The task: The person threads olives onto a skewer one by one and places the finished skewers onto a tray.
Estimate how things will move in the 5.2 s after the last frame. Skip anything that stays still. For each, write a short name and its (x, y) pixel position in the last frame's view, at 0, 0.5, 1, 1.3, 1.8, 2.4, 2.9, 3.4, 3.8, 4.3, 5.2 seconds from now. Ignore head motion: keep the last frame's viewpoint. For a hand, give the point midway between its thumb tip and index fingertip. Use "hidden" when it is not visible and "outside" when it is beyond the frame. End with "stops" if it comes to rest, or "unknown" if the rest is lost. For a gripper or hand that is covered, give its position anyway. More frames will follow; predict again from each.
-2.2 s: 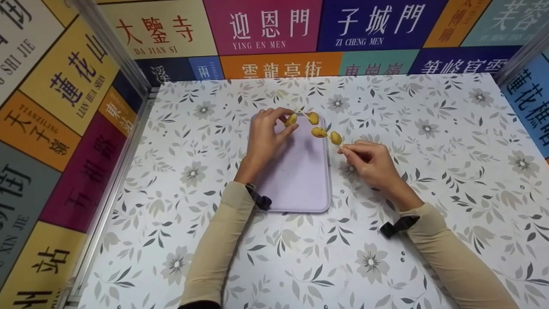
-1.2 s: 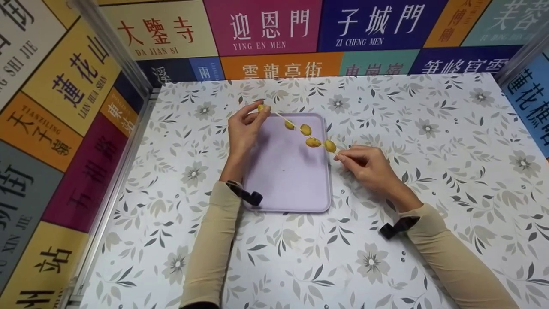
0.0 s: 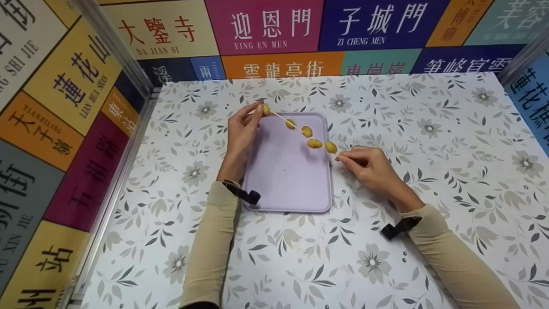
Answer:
wooden skewer with olives: (306, 134) (306, 134) (307, 134) (307, 133) (307, 135) (307, 136) (308, 136) (310, 136) (310, 136) (311, 136) (318, 127)
yellow-green olive: (266, 110) (266, 110) (270, 111) (271, 111) (272, 113) (276, 117) (280, 120) (284, 123) (287, 125) (290, 125) (298, 114)
left hand: (267, 100) (268, 101) (272, 103) (275, 105) (279, 109) (283, 114) (288, 118) (293, 121) (295, 122) (298, 122) (302, 125)

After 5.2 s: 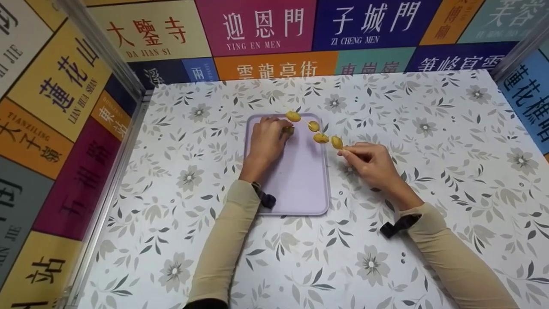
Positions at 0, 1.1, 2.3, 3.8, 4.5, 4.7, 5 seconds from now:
wooden skewer with olives: (313, 128) (308, 133) (309, 134) stops
yellow-green olive: (293, 116) (287, 125) stops
yellow-green olive: (290, 130) (264, 111) (268, 109) (268, 110) (275, 113) stops
left hand: (297, 126) (271, 106) (273, 105) (276, 107) (283, 110) stops

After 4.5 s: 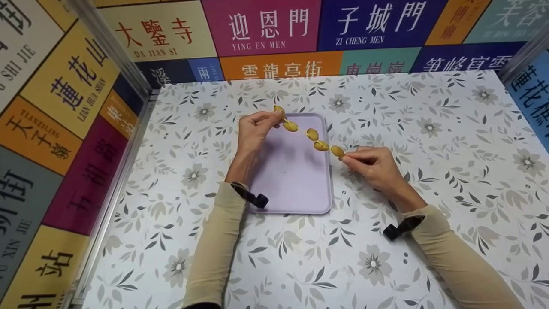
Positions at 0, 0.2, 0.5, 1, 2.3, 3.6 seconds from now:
wooden skewer with olives: (311, 136) (311, 137) (311, 138) (303, 140) (297, 146) (290, 151)
yellow-green olive: (279, 112) (280, 113) (282, 113) (282, 108) (286, 125) (288, 122)
left hand: (287, 110) (288, 110) (290, 110) (289, 104) (257, 125) (255, 127)
right hand: (348, 156) (347, 157) (346, 158) (334, 169) (319, 168) (297, 183)

